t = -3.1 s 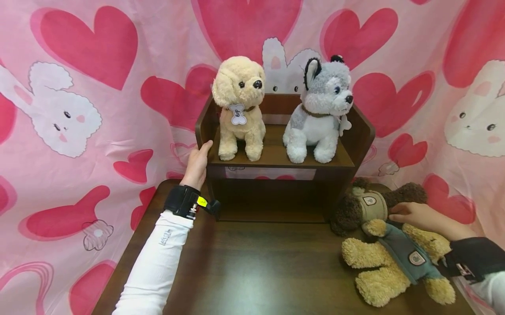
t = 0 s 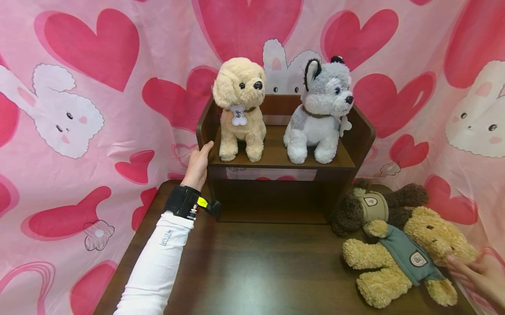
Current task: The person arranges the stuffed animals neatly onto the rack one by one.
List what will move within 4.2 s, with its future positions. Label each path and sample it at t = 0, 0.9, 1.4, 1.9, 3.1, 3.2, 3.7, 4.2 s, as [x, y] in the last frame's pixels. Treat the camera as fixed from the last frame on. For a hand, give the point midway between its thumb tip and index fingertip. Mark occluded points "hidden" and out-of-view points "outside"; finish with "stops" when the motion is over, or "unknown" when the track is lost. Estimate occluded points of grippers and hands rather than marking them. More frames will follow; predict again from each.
right hand: [457, 265] [438, 275] [428, 270] [430, 269] [423, 261] [419, 260] [429, 259] unknown

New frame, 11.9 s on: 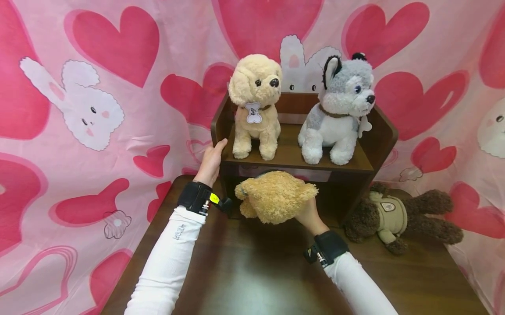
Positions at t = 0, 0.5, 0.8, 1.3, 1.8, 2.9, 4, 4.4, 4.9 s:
tan teddy bear in teal shirt: hidden hidden hidden [260, 192] [259, 188] [260, 183] stops

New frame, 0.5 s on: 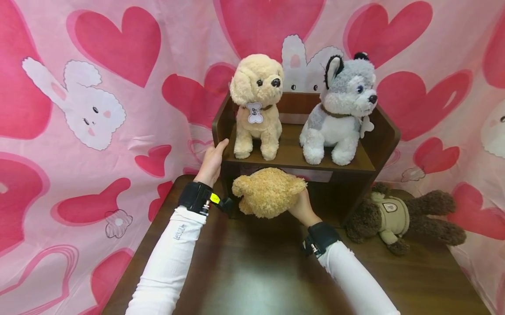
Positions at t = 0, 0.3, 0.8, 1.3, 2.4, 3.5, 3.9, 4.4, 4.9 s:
tan teddy bear in teal shirt: hidden hidden [261, 192] [260, 188] [261, 183] stops

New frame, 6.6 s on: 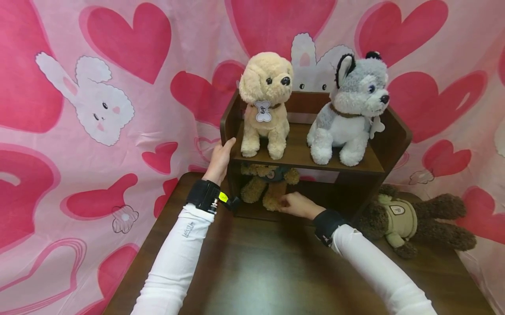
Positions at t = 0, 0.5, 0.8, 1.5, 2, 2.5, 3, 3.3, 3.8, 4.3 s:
right hand: [279, 209] [293, 220] [303, 225] [314, 234] [317, 234] [325, 236] [342, 240] [353, 241] [364, 241] [376, 236]

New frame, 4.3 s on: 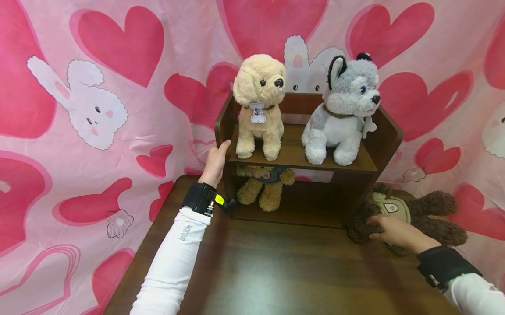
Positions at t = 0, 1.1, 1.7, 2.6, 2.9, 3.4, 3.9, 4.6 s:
dark brown teddy bear in khaki shirt: [395, 215] [395, 215] [394, 217] [395, 216] [394, 217] [398, 226] [401, 234] [404, 247]
right hand: [371, 234] [384, 214] [385, 214] [383, 219] [383, 218] [384, 228] [385, 233] [387, 244]

